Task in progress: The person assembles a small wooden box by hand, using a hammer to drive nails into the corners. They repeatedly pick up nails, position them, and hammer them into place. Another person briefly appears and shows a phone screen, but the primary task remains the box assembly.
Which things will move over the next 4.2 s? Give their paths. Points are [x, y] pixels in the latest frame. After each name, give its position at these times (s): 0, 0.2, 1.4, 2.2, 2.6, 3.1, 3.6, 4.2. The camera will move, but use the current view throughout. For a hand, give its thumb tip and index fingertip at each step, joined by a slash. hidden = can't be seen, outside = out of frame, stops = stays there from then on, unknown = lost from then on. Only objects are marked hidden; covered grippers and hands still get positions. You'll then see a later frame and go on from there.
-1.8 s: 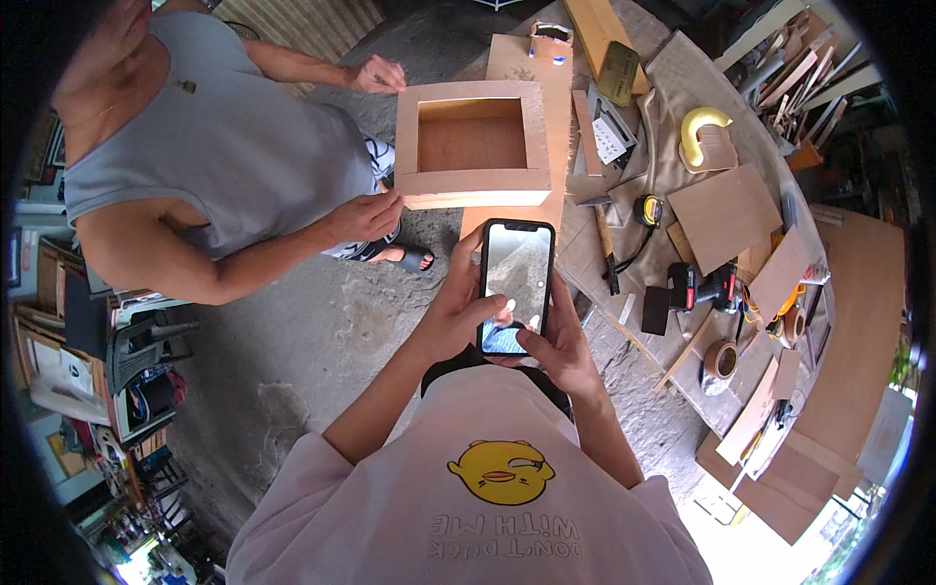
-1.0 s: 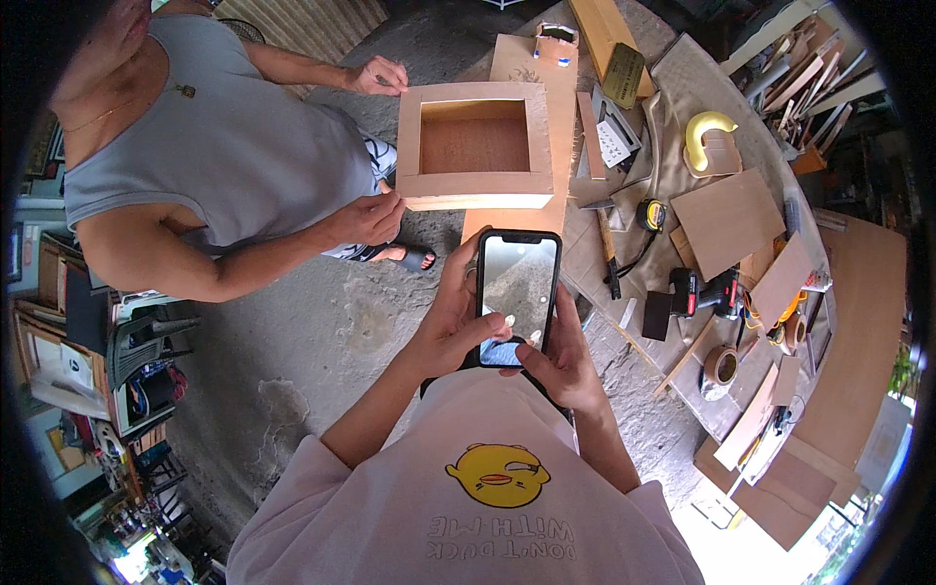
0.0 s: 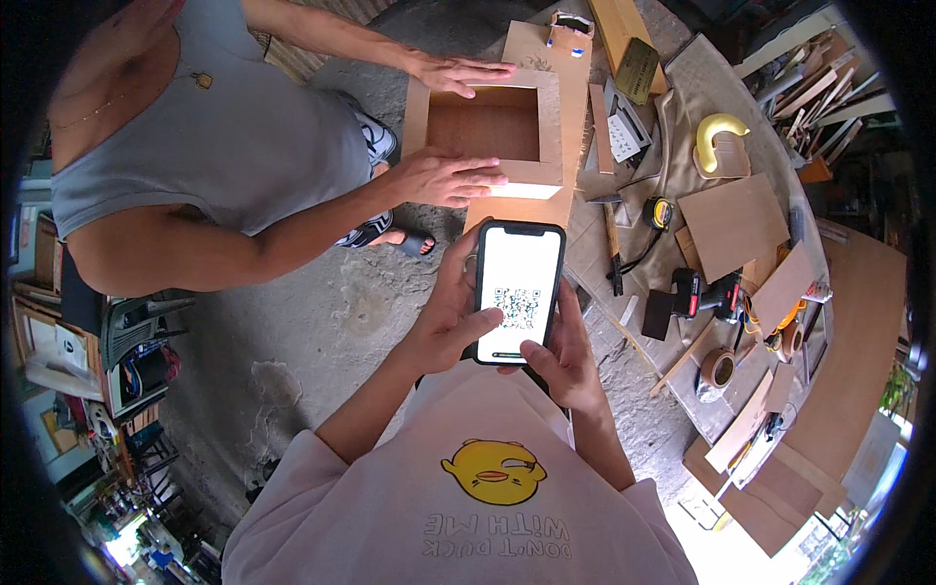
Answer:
black smartphone: [519, 292] [520, 291] [549, 285] [491, 230] [394, 148] [422, 105] [377, 104] [335, 68]
left hand: [503, 314]/[480, 226] [506, 310]/[481, 224] [534, 273]/[518, 219] [419, 202]/[516, 200] [327, 134]/[412, 113] [358, 112]/[433, 93] [321, 104]/[390, 102] [351, 135]/[405, 131]
right hand: [520, 344]/[553, 270] [528, 344]/[552, 271] [556, 338]/[571, 263] [620, 272]/[611, 260] [605, 176]/[603, 169] [571, 81]/[570, 76] [558, 79]/[557, 76] [601, 101]/[604, 88]

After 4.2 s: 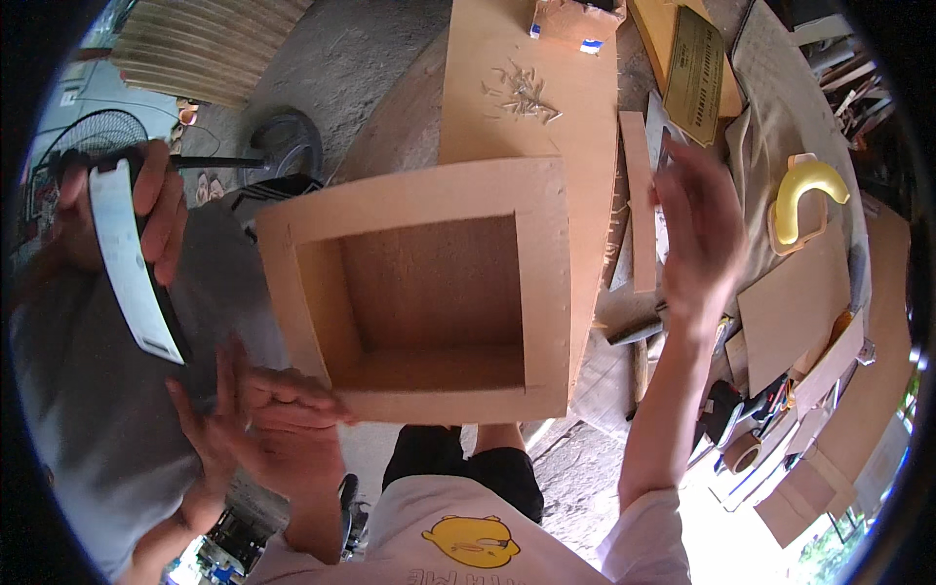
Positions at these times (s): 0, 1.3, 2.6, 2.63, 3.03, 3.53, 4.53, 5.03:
open plywood box: [424, 297] [423, 269] [437, 255] [436, 255] [439, 243] [447, 241] [443, 244] [435, 269]
wooden-handled hammer: [641, 363] [654, 356] [623, 433] [639, 435] [676, 460] [615, 428] [693, 466] [656, 353]
left hand: [212, 419]/[279, 370] [539, 390]/[534, 394] [554, 397]/[549, 403] [554, 399]/[548, 403] [518, 382]/[526, 390] [516, 377]/[529, 389] [517, 380]/[527, 390] [498, 412]/[473, 374]
right hand: [657, 188]/[663, 153] [648, 396]/[660, 391] [618, 494]/[621, 492] [620, 496]/[623, 493] [628, 516]/[631, 503] [607, 495]/[617, 490] [614, 490]/[619, 491] [648, 395]/[661, 396]

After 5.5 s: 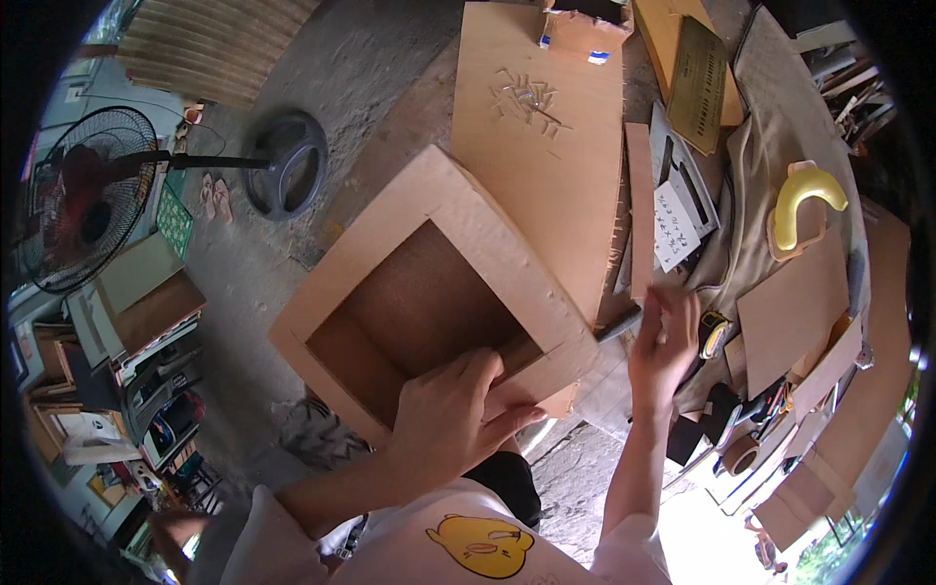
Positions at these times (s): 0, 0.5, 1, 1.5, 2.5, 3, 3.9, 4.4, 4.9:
open plywood box: [431, 310] [442, 275] [451, 270] [454, 282] [312, 347] [325, 411] [419, 328] [429, 312] [435, 299]
left hand: [536, 412]/[491, 384] [539, 342]/[513, 344] [544, 351]/[518, 350] [541, 362]/[518, 352] [269, 465]/[257, 378] [207, 550]/[227, 430] [467, 445]/[462, 428] [487, 422]/[479, 407] [506, 418]/[490, 392]
right hand: [650, 297]/[651, 291] [556, 162]/[559, 153] [565, 132]/[560, 127] [552, 127]/[545, 112] [521, 370]/[506, 369] [509, 395]/[478, 374] [568, 136]/[562, 124] [554, 131]/[547, 119] [572, 122]/[567, 117]

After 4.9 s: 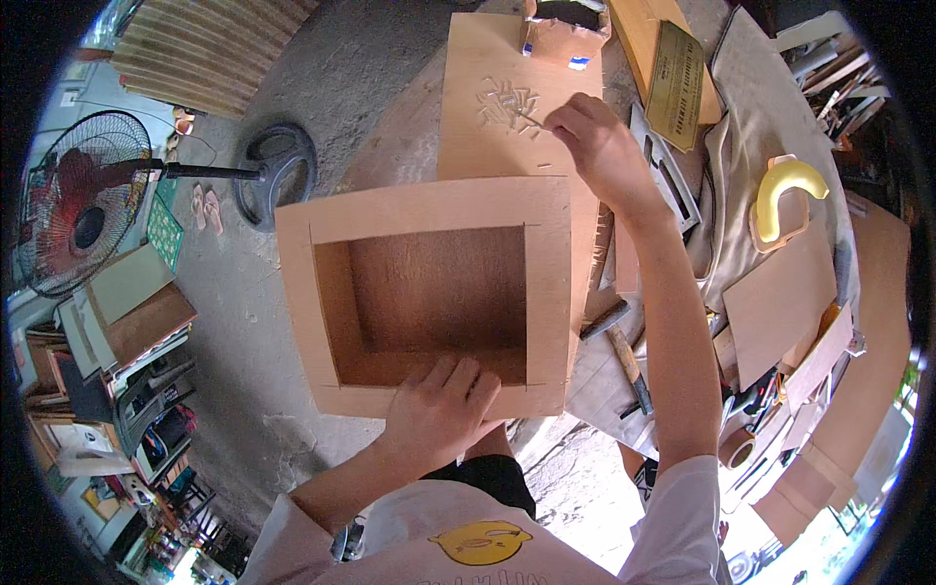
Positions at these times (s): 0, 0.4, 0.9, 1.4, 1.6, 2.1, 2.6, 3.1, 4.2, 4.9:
open plywood box: [427, 300] [431, 301] [431, 277] [436, 278] [436, 278] [434, 279] [435, 272] [431, 279] [435, 273] [437, 261]
wooden-handled hammer: [623, 352] [623, 352] [623, 352] [623, 352] [623, 352] [651, 363] [595, 422] [584, 427] [597, 449] [646, 554]
small metal nail: hidden hidden hidden [550, 475] [543, 451] [520, 378] [537, 373] [539, 376] hidden hidden
left hand: [499, 416]/[483, 389] [502, 419]/[489, 389] [531, 419]/[504, 372] [532, 486]/[542, 476] [505, 432]/[509, 429] [514, 379]/[514, 381] [526, 374]/[525, 375] [534, 380]/[527, 382] [511, 374]/[515, 375] [517, 372]/[510, 374]
right hand: [557, 128]/[552, 123] [533, 126]/[531, 121] [651, 170]/[647, 160] [545, 491]/[556, 477] [612, 406]/[637, 388] [638, 397]/[649, 394] [591, 471]/[600, 459] [597, 476]/[607, 461] [599, 500]/[608, 477] [589, 490]/[596, 473]

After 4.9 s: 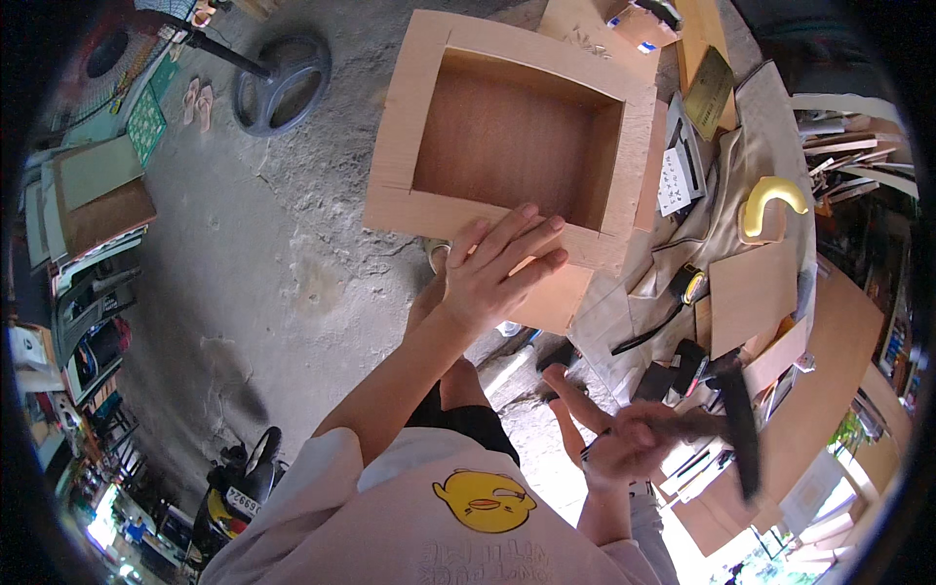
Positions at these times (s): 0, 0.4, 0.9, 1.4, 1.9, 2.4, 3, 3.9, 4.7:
open plywood box: [512, 142] [512, 145] [491, 168] [489, 175] [508, 149] [502, 138] stops
wooden-handled hammer: [702, 427] [625, 320] [640, 289] [657, 232] [657, 232] [657, 232] [657, 232] [657, 232] [620, 287]
small metal nail: hidden hidden hidden hidden hidden hidden [601, 67] hidden [604, 212]
left hand: [556, 265]/[551, 264] [547, 262]/[555, 260] [546, 290]/[521, 248] [585, 253]/[548, 229] [597, 257]/[573, 223] [577, 261]/[560, 227] [576, 256]/[559, 229] [607, 278]/[618, 232] [593, 215]/[597, 210]
right hand: [621, 386]/[625, 371] [620, 373]/[622, 372] [647, 320]/[656, 317] [624, 82]/[622, 77] [612, 68]/[611, 63] [619, 55]/[618, 53] [605, 63]/[609, 68] [686, 203]/[687, 192] [619, 332]/[638, 326]

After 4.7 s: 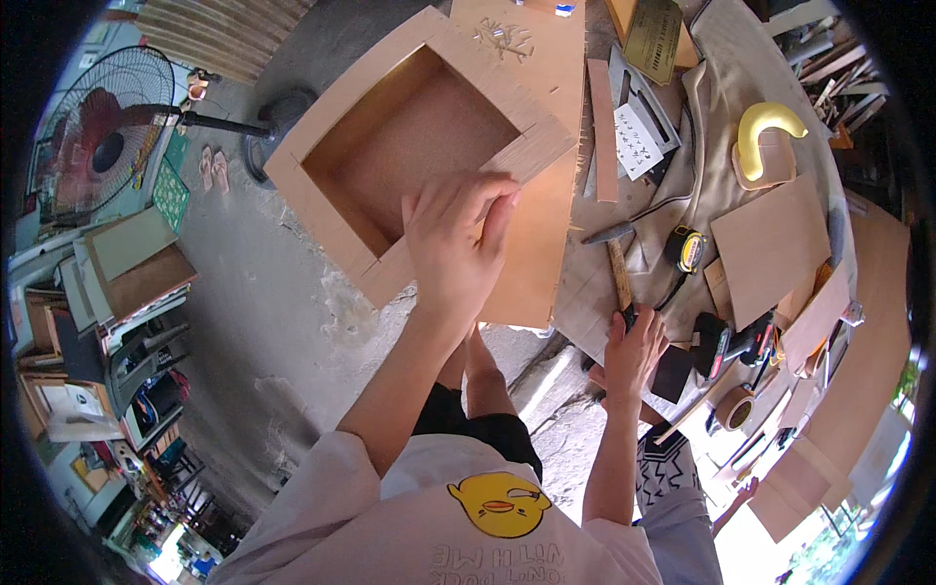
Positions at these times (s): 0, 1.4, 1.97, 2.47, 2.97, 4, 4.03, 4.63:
wooden-handled hammer: [617, 269] [608, 218] [562, 232] [573, 245] [634, 265] [587, 215] stops
small metal nail: hidden hidden hidden hidden hidden [519, 43] [519, 44] [556, 280]
left hand: [510, 197]/[509, 192] [527, 191]/[519, 180] [529, 206]/[501, 165] [533, 211]/[500, 162] [529, 206]/[496, 167] [525, 223]/[508, 215] [525, 223]/[509, 214] [540, 288]/[535, 261]
right hand: [624, 318]/[643, 307] [624, 301]/[624, 301] [604, 311]/[609, 311] [601, 308]/[608, 320] [621, 313]/[628, 317] [530, 41]/[522, 34] [531, 41]/[522, 34] [540, 296]/[578, 267]

